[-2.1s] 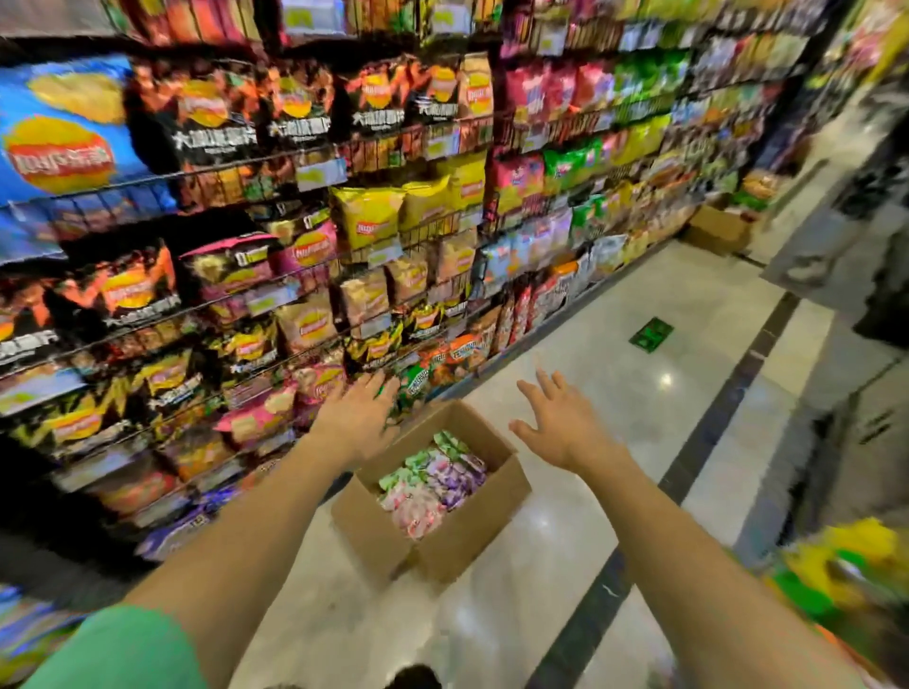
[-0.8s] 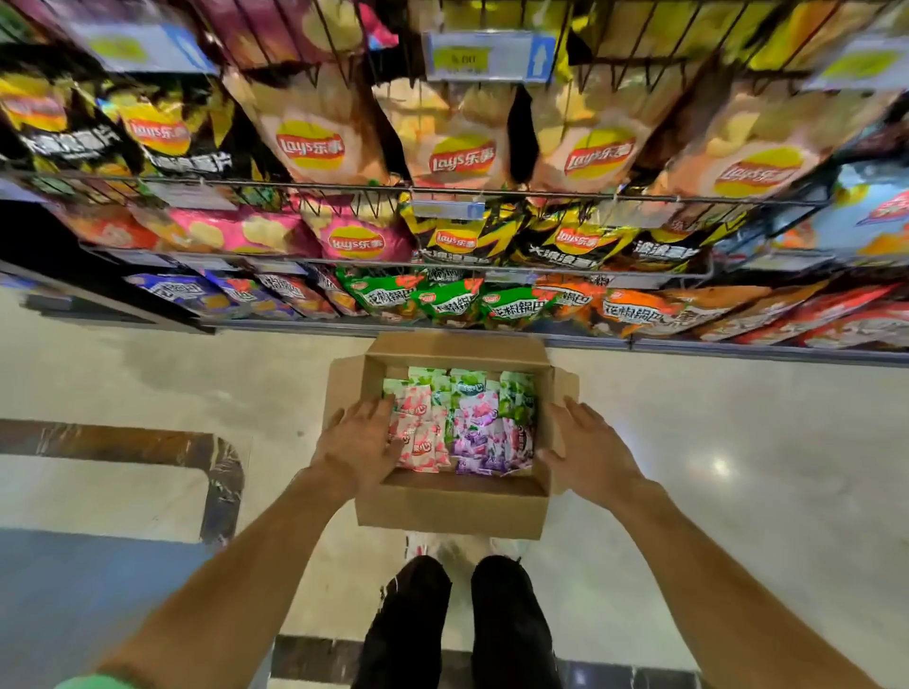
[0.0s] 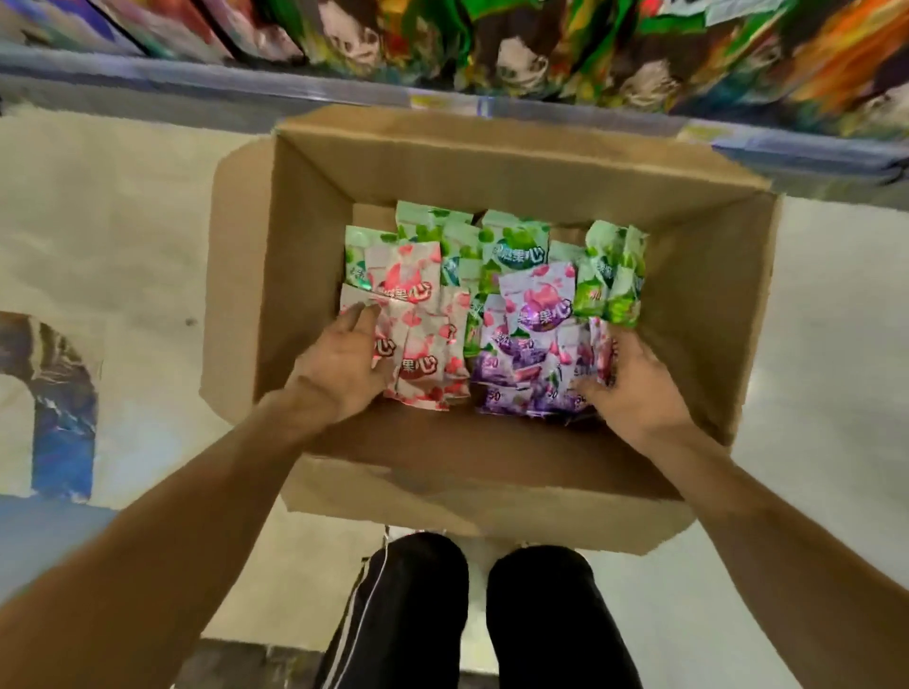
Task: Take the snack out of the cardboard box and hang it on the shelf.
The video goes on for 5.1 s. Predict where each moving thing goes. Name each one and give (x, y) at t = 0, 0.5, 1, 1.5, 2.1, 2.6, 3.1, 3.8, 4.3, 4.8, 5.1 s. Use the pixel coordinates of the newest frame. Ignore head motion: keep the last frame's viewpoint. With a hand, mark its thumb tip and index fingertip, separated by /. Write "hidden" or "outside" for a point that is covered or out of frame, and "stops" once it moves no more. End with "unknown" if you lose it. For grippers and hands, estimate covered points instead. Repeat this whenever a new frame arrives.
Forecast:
pink peach gummy packet: (369, 327) (383, 356) (430, 339) hidden hidden hidden hidden hidden hidden hidden hidden
left hand: (392, 355)/(375, 299) (377, 329)/(371, 304) (427, 345)/(413, 331) unknown
right hand: (575, 379)/(610, 331) (604, 378)/(609, 356) (642, 340)/(642, 358) unknown

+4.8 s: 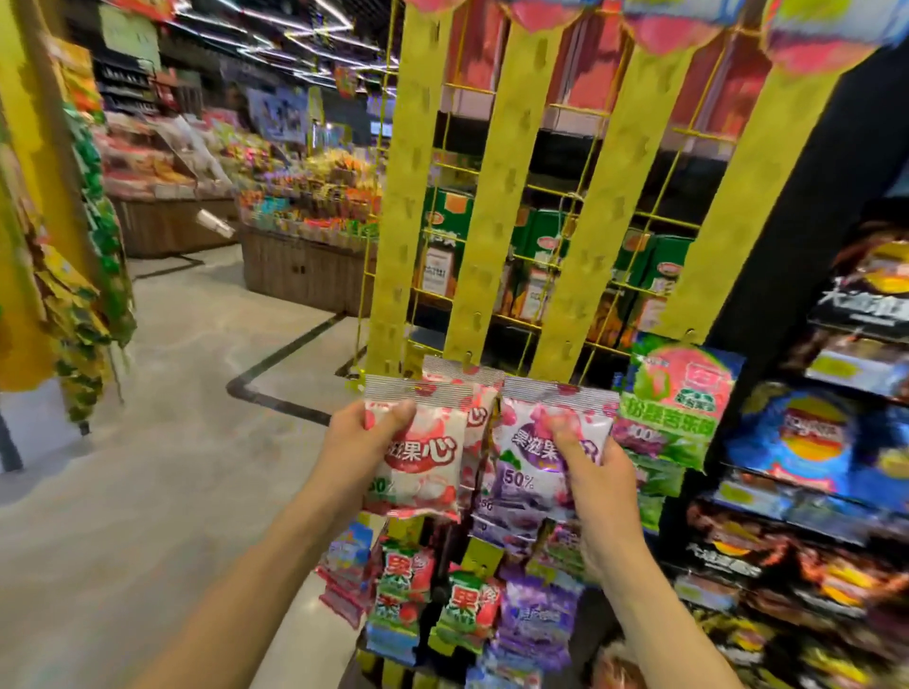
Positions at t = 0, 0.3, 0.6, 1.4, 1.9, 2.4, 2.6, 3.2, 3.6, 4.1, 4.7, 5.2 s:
pink peach gummy packet: (416, 449) (446, 413) (462, 383) (471, 357) (465, 368) (463, 370) (461, 370) (456, 375) (459, 368) (459, 373) (459, 373) hidden
purple grape gummy packet: (551, 443) (555, 423) (559, 411) (560, 410) (561, 396) (556, 381) (549, 387) (542, 406) (550, 403) (548, 407) (548, 407) hidden
left hand: (412, 405)/(409, 420) (446, 372)/(439, 389) (465, 348)/(456, 367) (476, 321)/(468, 343) (467, 335)/(461, 353) (466, 337)/(461, 351) (465, 337)/(459, 350) (460, 337)/(443, 349) (462, 341)/(414, 337) (430, 423)/(404, 396) outside outside
right hand: (555, 406)/(569, 408) (562, 393)/(563, 400) (568, 386)/(559, 404) (572, 390)/(557, 410) (573, 370)/(568, 382) (562, 347)/(562, 392) (559, 362)/(547, 388) (548, 366)/(578, 392) (551, 382)/(609, 398) (555, 469)/(594, 452) outside outside

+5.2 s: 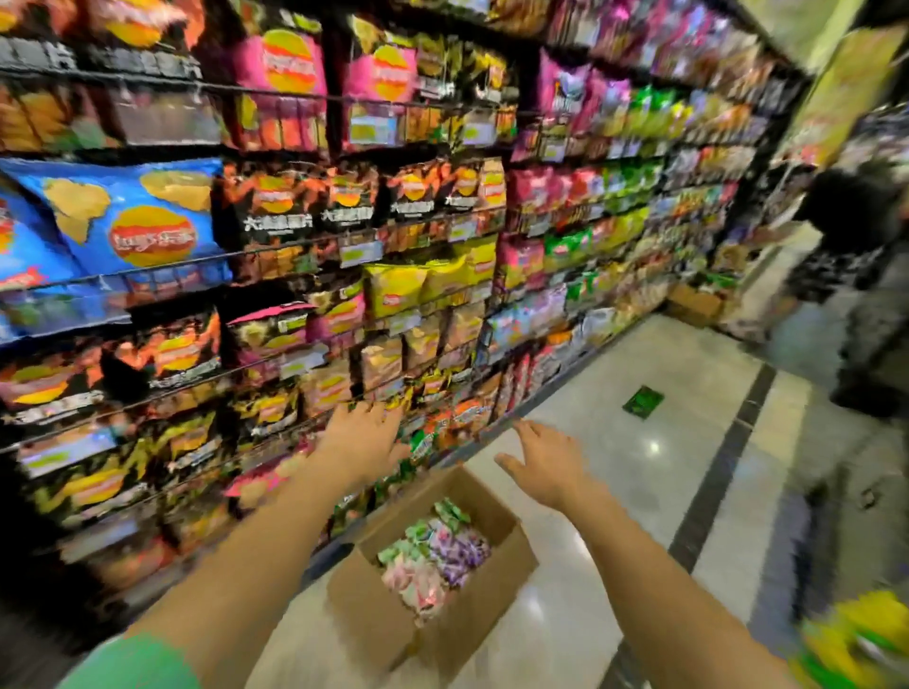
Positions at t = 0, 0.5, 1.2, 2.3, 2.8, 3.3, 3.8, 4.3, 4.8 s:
pink peach gummy packet: hidden hidden (476, 456) (431, 607) (437, 603) (409, 520) (387, 368) (352, 305) outside
purple grape gummy packet: hidden hidden (504, 433) (479, 545) (479, 550) (446, 480) (415, 338) (374, 264) (89, 336)
left hand: (410, 443)/(395, 407) (470, 388)/(453, 369) (444, 421)/(421, 419) (433, 593)/(410, 608) (430, 588)/(416, 600) (410, 512)/(407, 517) (367, 357)/(345, 378) (282, 300)/(244, 323) outside
right hand: (496, 452)/(512, 420) (532, 390)/(542, 373) (485, 395)/(478, 390) (475, 543)/(476, 537) (467, 548)/(474, 540) (443, 480)/(439, 476) (405, 341)/(392, 335) (345, 260)/(323, 257) (17, 315)/outside

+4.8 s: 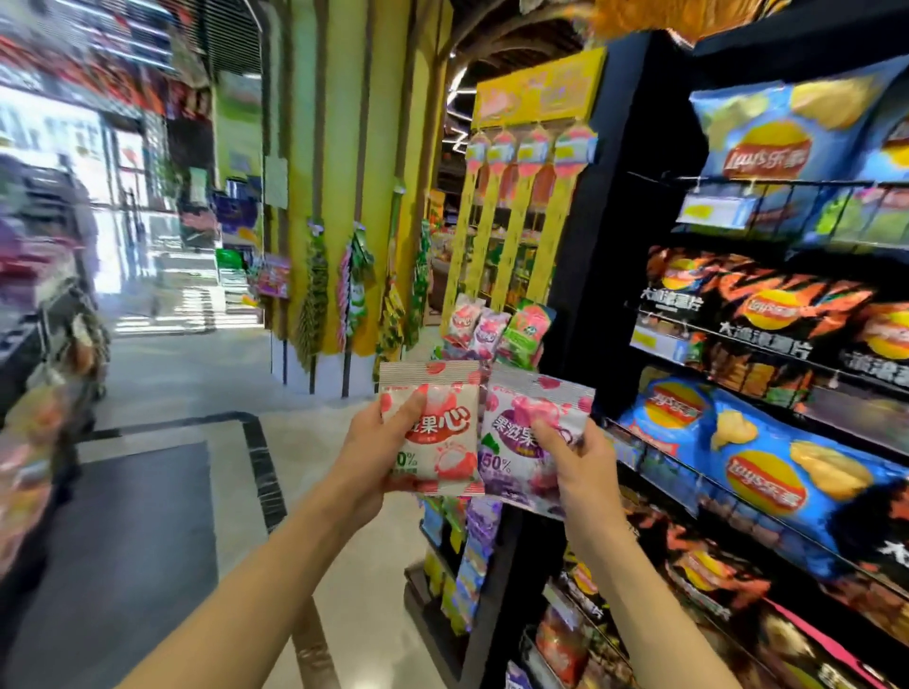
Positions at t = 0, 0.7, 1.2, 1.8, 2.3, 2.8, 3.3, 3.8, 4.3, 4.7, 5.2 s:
pink peach gummy packet: (432, 426) (394, 325) (426, 295) (441, 274) (446, 275) (442, 280) (438, 281) (437, 282) stops
purple grape gummy packet: (533, 439) (459, 333) (461, 302) (456, 284) (449, 279) (452, 280) (466, 284) (464, 297) (466, 298) (475, 302) (456, 299)
left hand: (430, 392)/(431, 397) (406, 323)/(397, 317) (441, 302)/(438, 297) (468, 287)/(473, 287) (476, 282)/(478, 287) (471, 289)/(472, 295) (468, 289)/(470, 294) (467, 290)/(469, 294) (470, 294)/(456, 301) (465, 300)/(453, 300) (420, 345)/(426, 334)
right hand: (533, 417)/(540, 405) (469, 324)/(476, 335) (479, 300)/(482, 308) (495, 297)/(496, 295) (488, 290)/(487, 292) (489, 290)/(489, 292) (497, 281)/(509, 297) (498, 298)/(503, 316) (493, 301)/(511, 314) (492, 316)/(517, 322) (453, 359)/(483, 349)

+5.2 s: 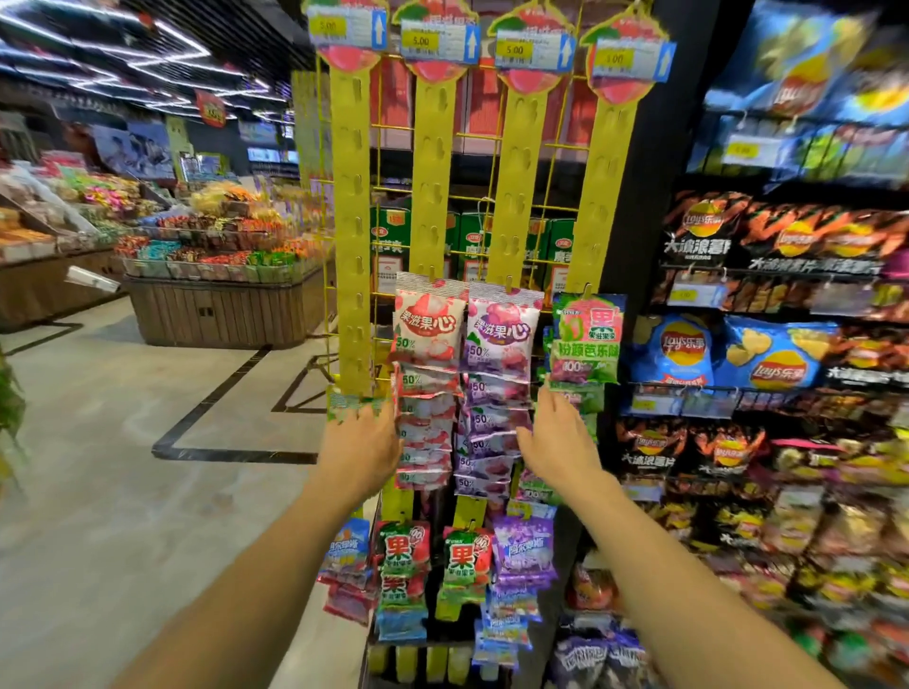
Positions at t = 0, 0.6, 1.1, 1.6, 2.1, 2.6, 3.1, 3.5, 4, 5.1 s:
left hand: (401, 434)/(381, 408) (586, 554)/(575, 481) outside outside outside outside outside outside outside outside
right hand: (520, 425)/(547, 385) (749, 592)/(784, 537) outside outside outside outside outside outside outside outside

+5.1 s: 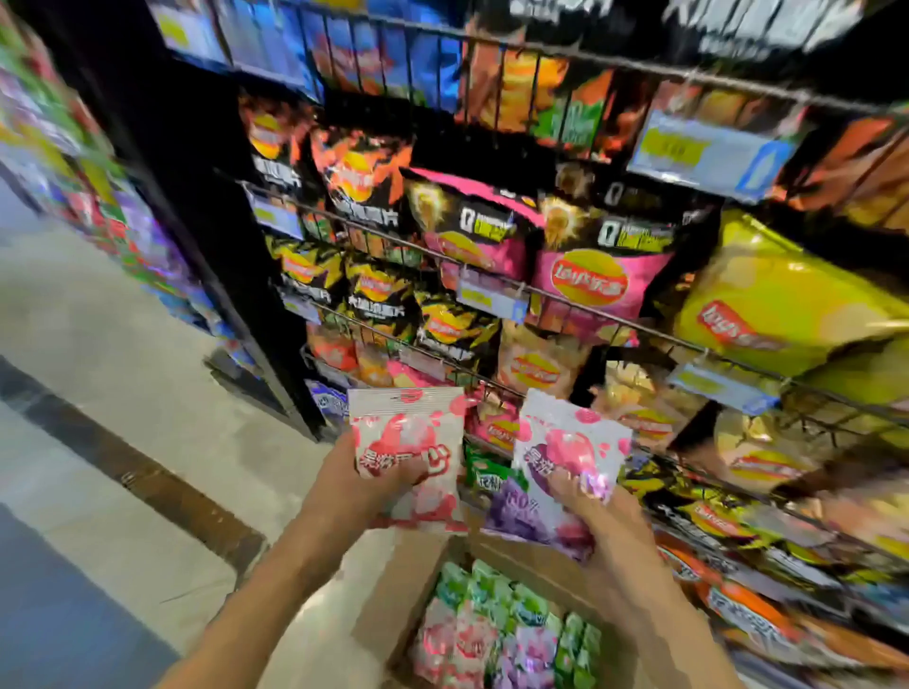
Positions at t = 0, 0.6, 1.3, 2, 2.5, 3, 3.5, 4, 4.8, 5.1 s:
pink peach gummy packet: (409, 457) outside hidden outside outside outside outside outside outside outside
purple grape gummy packet: (560, 472) outside hidden outside outside outside outside outside outside outside
left hand: (432, 466)/(413, 430) outside unknown
right hand: (557, 485)/(543, 460) outside unknown

